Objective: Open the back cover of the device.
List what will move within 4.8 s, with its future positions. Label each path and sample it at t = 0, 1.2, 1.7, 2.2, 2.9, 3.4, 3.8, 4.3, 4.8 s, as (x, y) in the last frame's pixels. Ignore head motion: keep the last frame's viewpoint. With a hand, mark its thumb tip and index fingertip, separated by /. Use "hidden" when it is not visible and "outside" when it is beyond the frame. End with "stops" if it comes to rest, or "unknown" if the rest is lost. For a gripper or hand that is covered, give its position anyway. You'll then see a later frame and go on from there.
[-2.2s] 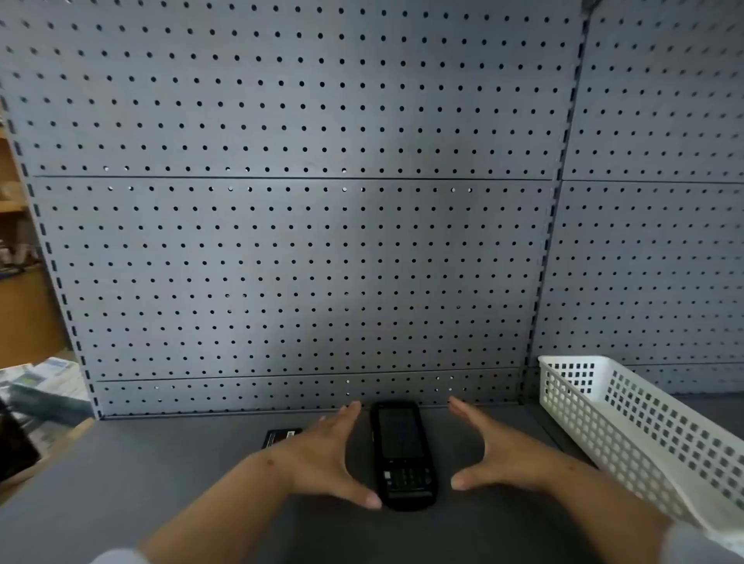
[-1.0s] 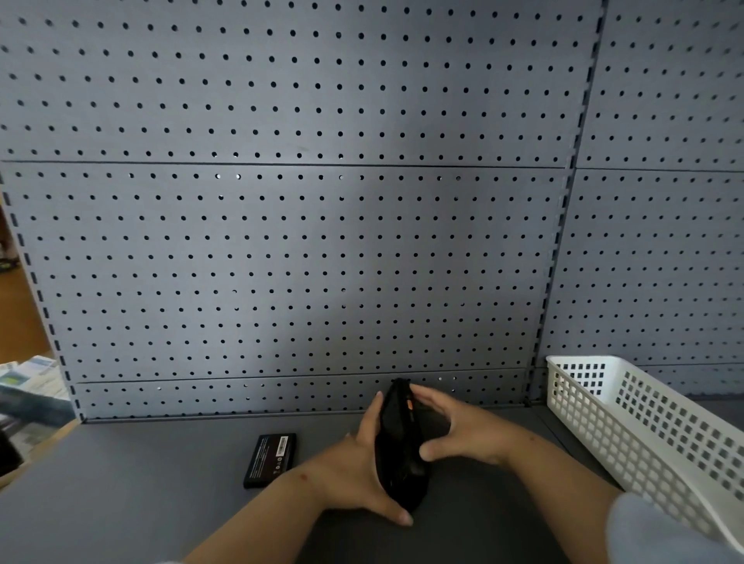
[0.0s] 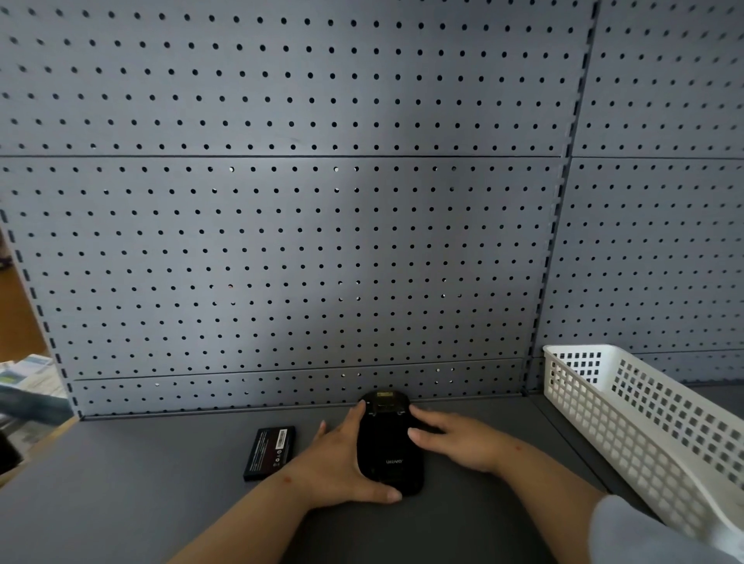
left hand: (401, 490)/(365, 392) (405, 490)/(367, 397) (401, 489)/(368, 398) (402, 489)/(370, 399) (401, 491)/(368, 400) (402, 483)/(374, 403) (366, 410)/(368, 391) stops
right hand: (405, 428)/(405, 400) (407, 399)/(409, 400) (416, 401)/(414, 403) (415, 398)/(413, 400) (405, 397)/(425, 415) (408, 394)/(411, 401) (411, 400)/(403, 386) stops

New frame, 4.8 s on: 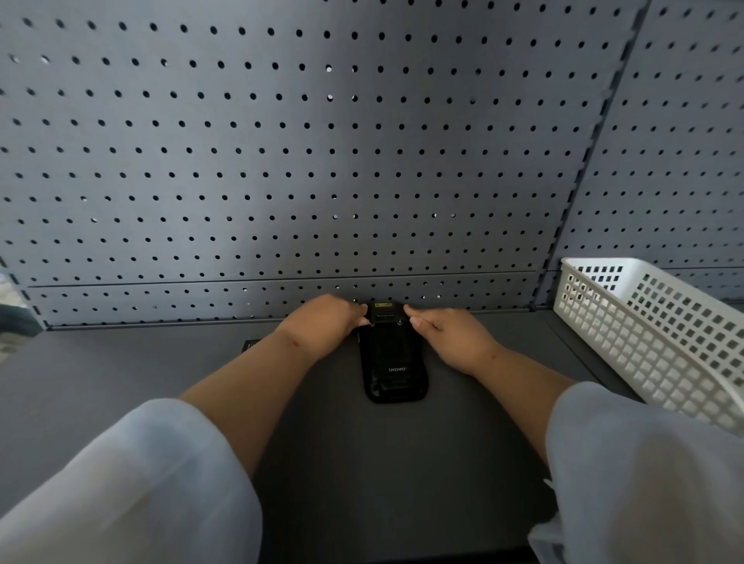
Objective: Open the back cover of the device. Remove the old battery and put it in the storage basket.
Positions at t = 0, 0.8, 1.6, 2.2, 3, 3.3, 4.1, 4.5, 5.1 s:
black plastic back cover: (394, 358) (394, 358) (394, 358) (395, 358) (397, 342) (479, 347) (514, 371) stops
left hand: (363, 317)/(358, 308) (362, 314)/(357, 311) (370, 309)/(365, 304) (412, 403)/(370, 307) (415, 402)/(381, 301) (415, 406)/(370, 305) (413, 402)/(366, 311) (412, 404)/(368, 312) (407, 402)/(366, 314)
right hand: (413, 317)/(404, 304) (412, 319)/(404, 303) (410, 320)/(403, 302) (395, 322)/(383, 316) (384, 308)/(388, 297) (457, 317)/(457, 310) (491, 345)/(493, 329) (420, 332)/(448, 307) (389, 375)/(405, 334)

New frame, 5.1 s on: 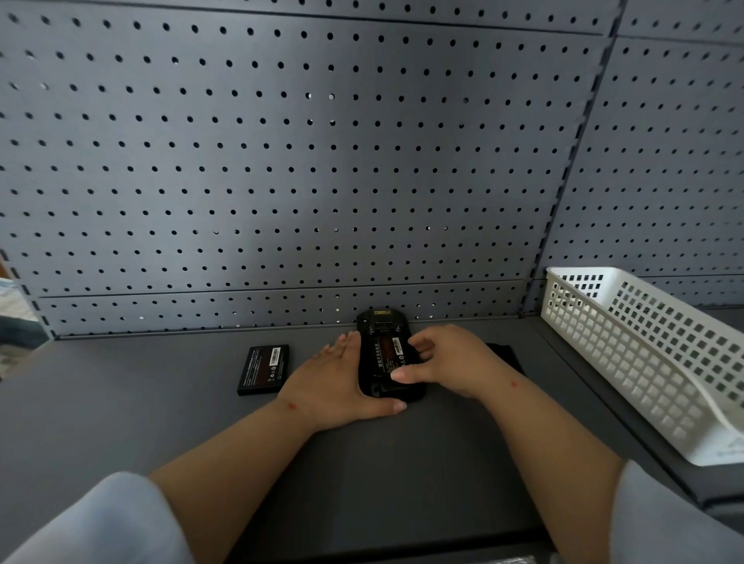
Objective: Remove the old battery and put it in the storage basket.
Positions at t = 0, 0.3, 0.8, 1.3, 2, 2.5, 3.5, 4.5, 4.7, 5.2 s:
black handheld scanner device: (388, 355) (388, 354) (388, 353) (387, 352) (381, 348) (382, 351) (399, 355) (401, 338) stops
black rectangular labelled battery: (389, 355) (390, 354) (391, 351) (393, 347) (390, 340) (395, 342) (442, 299) (681, 281) (672, 295) (647, 321)
left hand: (405, 402)/(366, 320) (405, 401)/(366, 320) (404, 400)/(366, 320) (404, 397)/(367, 321) (401, 399)/(364, 325) (403, 399)/(365, 321) (435, 357)/(415, 301) (607, 337)/(577, 284) (613, 336)/(593, 286) (610, 333)/(587, 285)
right hand: (389, 377)/(402, 339) (390, 375)/(401, 344) (393, 363)/(400, 326) (398, 334)/(407, 329) (358, 352)/(400, 328) (374, 355)/(406, 338) (432, 322)/(453, 289) (685, 305)/(700, 276) (678, 316)/(693, 292) (650, 333)/(662, 316)

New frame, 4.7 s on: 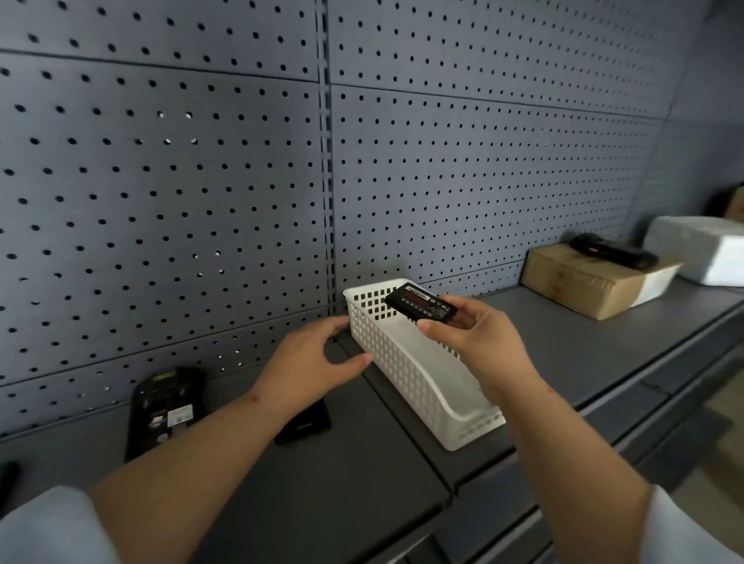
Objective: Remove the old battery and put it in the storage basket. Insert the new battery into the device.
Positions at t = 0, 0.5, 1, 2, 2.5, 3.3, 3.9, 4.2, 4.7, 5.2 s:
black handheld scanner device: (165, 413) (165, 413) (165, 413) (165, 413) (165, 413) (155, 430) (160, 430) stops
black rectangular labelled battery: (420, 303) (418, 326) (425, 349) (424, 366) (424, 366) hidden hidden hidden hidden hidden
black rectangular labelled battery: (7, 481) (7, 481) (7, 481) (7, 481) (7, 481) (7, 481) (7, 481) (7, 481) outside outside
left hand: (375, 353)/(359, 308) (378, 349)/(361, 306) (376, 351)/(360, 308) (332, 357)/(311, 314) (244, 383)/(225, 332) (151, 497)/(133, 400) (144, 493)/(126, 400) (66, 501)/(16, 421) outside outside
right hand: (417, 323)/(433, 298) (414, 339)/(428, 319) (413, 360)/(426, 361) (410, 329)/(432, 301) (319, 309)/(336, 262) (147, 482)/(183, 382) (153, 487)/(176, 391) (155, 485)/(180, 390) stops

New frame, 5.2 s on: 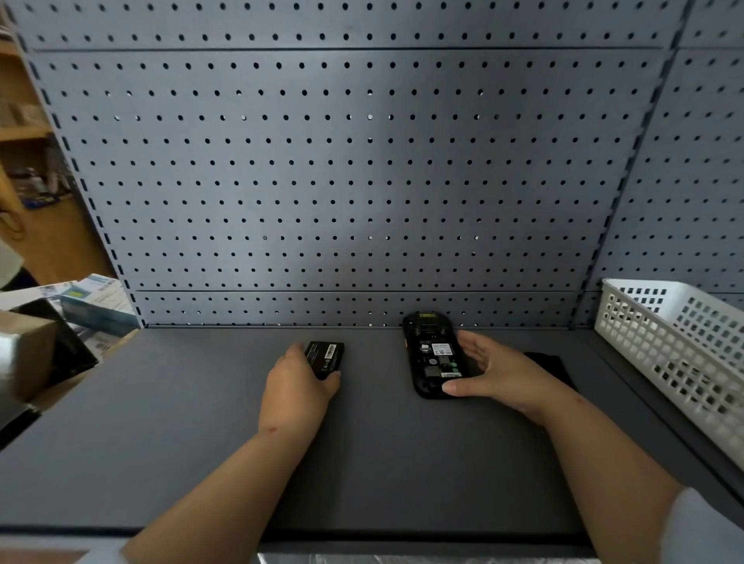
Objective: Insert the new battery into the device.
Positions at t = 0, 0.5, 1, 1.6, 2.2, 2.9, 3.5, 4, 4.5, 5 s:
black rectangular labelled battery: (323, 359) (410, 350) (438, 335) (441, 348) (436, 354) stops
left hand: (336, 367)/(304, 350) (422, 355)/(398, 345) (461, 341)/(437, 305) (427, 343)/(424, 322) (432, 360)/(432, 336) (430, 367)/(429, 340) (429, 367)/(438, 368) (433, 394)/(436, 353) (426, 363)/(418, 328) (426, 365)/(433, 347)
right hand: (441, 393)/(449, 331) (452, 380)/(457, 323) (451, 365)/(444, 330) (450, 351)/(445, 322) (448, 365)/(445, 329) (452, 368)/(446, 348) (450, 361)/(446, 361) (446, 395)/(446, 350) (455, 368)/(450, 337) (453, 365)/(444, 352)

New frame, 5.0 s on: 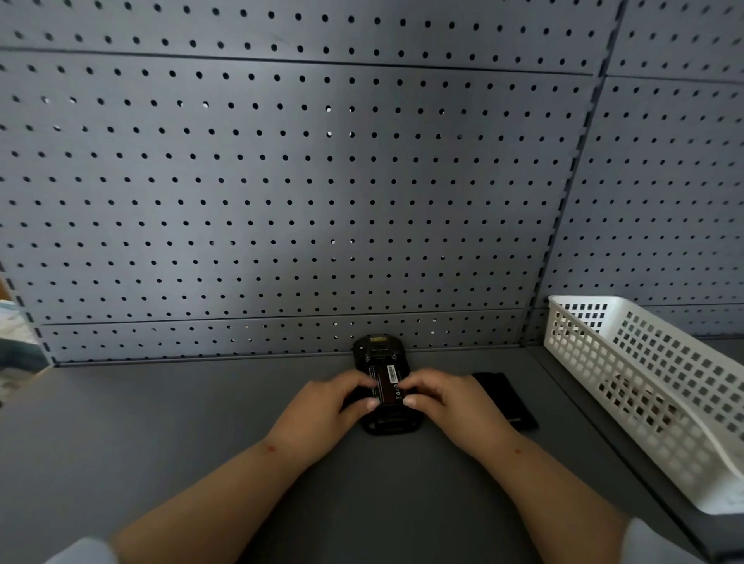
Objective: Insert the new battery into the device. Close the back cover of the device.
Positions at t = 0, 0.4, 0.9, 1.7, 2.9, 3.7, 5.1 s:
black plastic back cover: (506, 400) (506, 400) (506, 400) (506, 400) (500, 403) (424, 352) (390, 385)
left hand: (375, 396)/(382, 376) (397, 439)/(387, 394) (383, 425)/(387, 388) (370, 398)/(369, 368) (399, 435)/(365, 349) (395, 431)/(366, 346) (394, 428)/(375, 344)
right hand: (404, 394)/(394, 380) (396, 411)/(392, 389) (393, 421)/(390, 380) (403, 398)/(399, 367) (476, 405)/(468, 358) (422, 328)/(409, 318) (385, 360)/(384, 347)

